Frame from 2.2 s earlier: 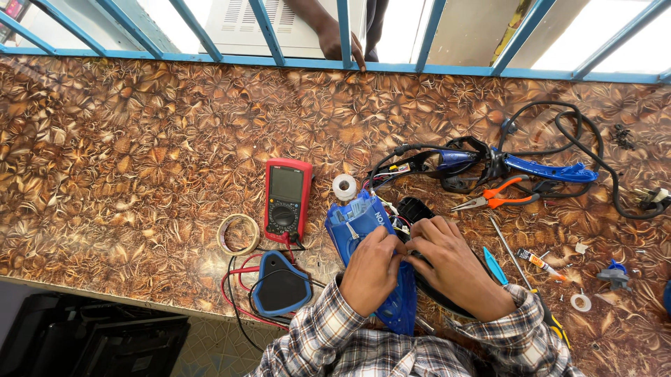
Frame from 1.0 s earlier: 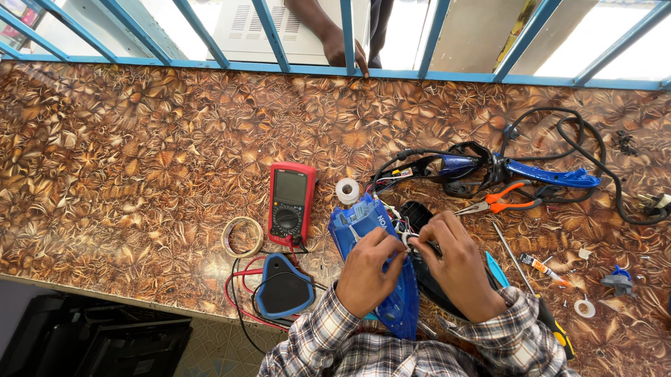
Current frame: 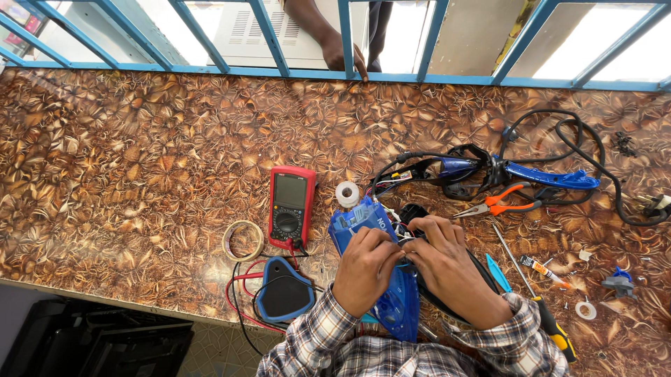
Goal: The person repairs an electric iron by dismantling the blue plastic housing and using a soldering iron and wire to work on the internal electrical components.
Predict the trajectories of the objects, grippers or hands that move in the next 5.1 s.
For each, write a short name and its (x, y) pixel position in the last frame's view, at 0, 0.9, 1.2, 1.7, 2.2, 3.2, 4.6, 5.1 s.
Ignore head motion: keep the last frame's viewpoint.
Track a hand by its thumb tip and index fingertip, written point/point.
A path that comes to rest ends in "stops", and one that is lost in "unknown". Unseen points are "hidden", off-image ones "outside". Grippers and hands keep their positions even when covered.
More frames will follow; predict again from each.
round black and silver temperature dial: (410, 247) (414, 260) (411, 254) (412, 243) (409, 236) (409, 258) (417, 257) (409, 247)
left hand: (404, 250)/(397, 251) (395, 248)/(390, 261) (398, 250)/(393, 264) (409, 253)/(404, 257) (400, 250)/(401, 248) stops
right hand: (410, 255)/(407, 254) (401, 266)/(404, 260) (413, 252)/(414, 255) (411, 247)/(412, 251) (411, 253)/(407, 238) (405, 256)/(409, 260) (406, 253)/(406, 248) (408, 248)/(407, 249)

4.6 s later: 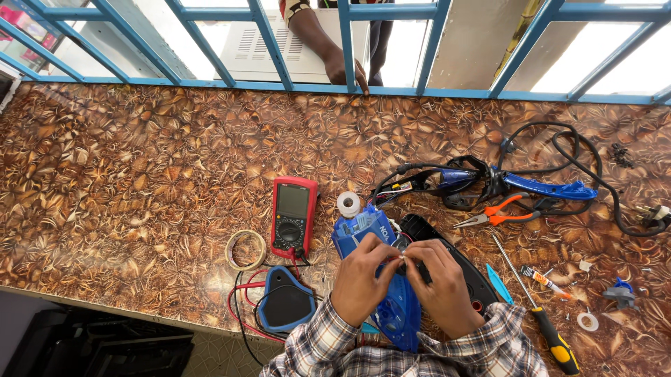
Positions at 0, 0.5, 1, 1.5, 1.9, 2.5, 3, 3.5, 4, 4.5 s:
round black and silver temperature dial: (415, 266) (408, 256) (408, 252) (402, 261) (411, 266) (410, 266) (404, 263) (402, 267) (409, 280) (409, 286)
left hand: (401, 258)/(399, 258) (403, 262)/(400, 261) (395, 258)/(401, 259) (390, 259)/(390, 260) (390, 257)/(396, 251) (396, 260)/(392, 259) (395, 261)/(394, 262) (390, 262)/(393, 261) (389, 272)/(391, 274) (389, 274)/(394, 272)
right hand: (404, 262)/(404, 257) (406, 258)/(405, 259) (402, 263)/(400, 249) (399, 262)/(398, 258) (399, 269)/(401, 266) (395, 268)/(398, 261) (404, 260)/(392, 261) (395, 267)/(392, 266) (388, 284)/(400, 282) (388, 283)/(401, 287)

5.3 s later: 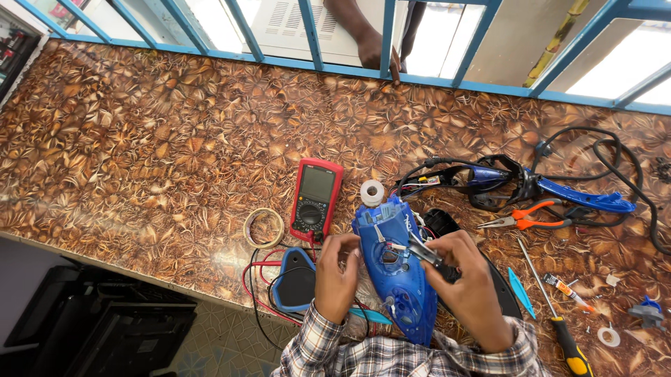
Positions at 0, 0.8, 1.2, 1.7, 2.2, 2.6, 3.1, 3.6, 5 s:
round black and silver temperature dial: (433, 259) (426, 269) (432, 276) (417, 265) (418, 274) (413, 272) (404, 263) (400, 262) (405, 257)
left hand: (357, 252)/(364, 243) (388, 257)/(374, 231) (389, 258)/(374, 228) (387, 258)/(374, 227) (396, 266)/(374, 229) (388, 258)/(360, 224) (397, 264)/(364, 220) (385, 263)/(364, 224) (389, 272)/(368, 224)
right hand: (423, 263)/(426, 254) (408, 284)/(425, 281) (414, 291)/(432, 269) (393, 281)/(414, 251) (406, 298)/(417, 262) (401, 299)/(410, 253) (401, 287)/(413, 263) (419, 275)/(414, 269) (423, 250)/(422, 246)

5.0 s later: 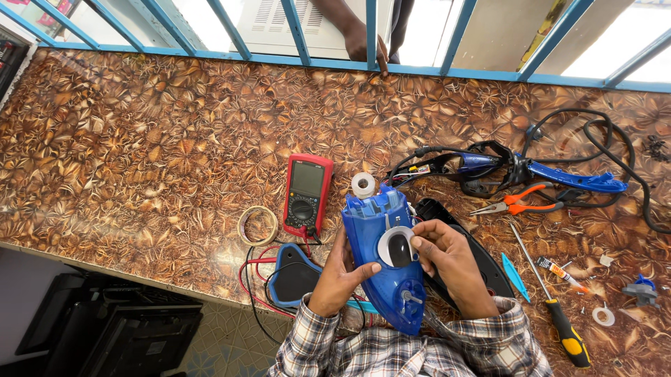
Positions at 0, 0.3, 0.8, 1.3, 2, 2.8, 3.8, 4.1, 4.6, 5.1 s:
blue plastic iron housing: (385, 258) (384, 258) (386, 257) (386, 261) (399, 253) (404, 255) (410, 254) stops
round black and silver temperature dial: (397, 247) (396, 251) (396, 250) (396, 255) (420, 256) (425, 256) (420, 265) (419, 268) stops
left hand: (380, 262)/(358, 216) (379, 262)/(358, 215) (386, 254)/(360, 215) (388, 257)/(362, 220) (417, 270)/(371, 228) (418, 270)/(377, 233) (414, 263)/(392, 216) (418, 262)/(400, 224) (416, 260)/(400, 220) (425, 260)/(406, 222)
right hand: (414, 239)/(413, 236) (409, 241)/(408, 236) (407, 241)/(406, 234) (407, 247)/(405, 239) (420, 267)/(423, 250) (419, 269)/(424, 251) (428, 256)/(432, 221) (426, 257)/(424, 223) (427, 259)/(430, 223) (427, 258)/(429, 216)

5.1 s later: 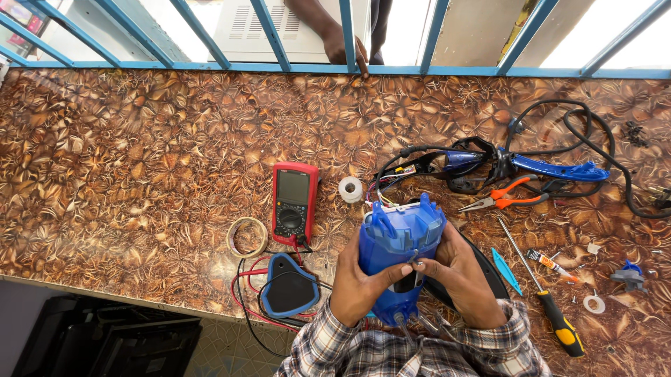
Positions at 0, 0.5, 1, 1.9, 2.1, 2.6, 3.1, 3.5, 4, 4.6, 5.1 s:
blue plastic iron housing: (399, 258) (393, 252) (393, 250) (404, 253) (404, 252) (406, 253) (407, 251) (404, 250) (406, 250) (409, 255) (414, 257)
round black and silver temperature dial: (406, 275) (399, 265) (400, 262) (415, 269) (415, 270) (414, 274) (414, 276) (410, 275) (412, 280) (414, 285) hidden
left hand: (410, 264)/(390, 226) (400, 256)/(388, 228) (392, 251)/(376, 214) (419, 253)/(377, 226) (419, 253)/(371, 221) (425, 259)/(374, 224) (428, 263)/(376, 229) (423, 261)/(373, 228) (426, 269)/(371, 231) (424, 274)/(368, 226) (418, 286)/(372, 231)
right hand: (414, 261)/(414, 218) (415, 260)/(413, 217) (413, 260)/(411, 228) (427, 255)/(441, 210) (430, 253)/(439, 210) (436, 250)/(440, 211) (440, 251)/(441, 214) (437, 255)/(453, 201) (436, 257)/(448, 208) (435, 269)/(458, 221) (434, 285)/(465, 222)

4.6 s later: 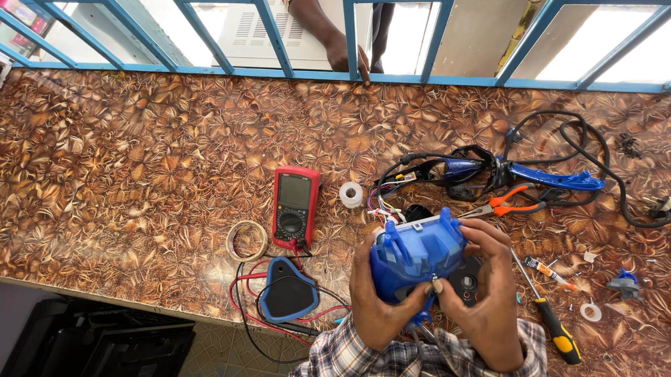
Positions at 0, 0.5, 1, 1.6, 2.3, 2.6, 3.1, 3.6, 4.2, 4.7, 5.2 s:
blue plastic iron housing: (412, 262) (417, 264) (421, 264) (423, 269) (420, 267) (416, 268) (416, 257) (413, 255) (412, 245) (410, 251) (403, 254)
left hand: (426, 281)/(370, 232) (421, 293)/(376, 237) (423, 290)/(390, 242) (428, 291)/(392, 247) (423, 292)/(395, 250) (420, 292)/(390, 251) (415, 280)/(375, 236) (418, 281)/(369, 227) (420, 270)/(398, 206) (446, 276)/(437, 218) (436, 272)/(433, 220)
right hand: (438, 277)/(460, 229) (437, 292)/(468, 230) (435, 296)/(472, 237) (437, 299)/(472, 242) (434, 300)/(471, 244) (430, 301)/(469, 245) (438, 287)/(473, 230) (423, 288)/(470, 227) (434, 273)/(489, 222) (445, 279)/(468, 223) (441, 277)/(457, 229)

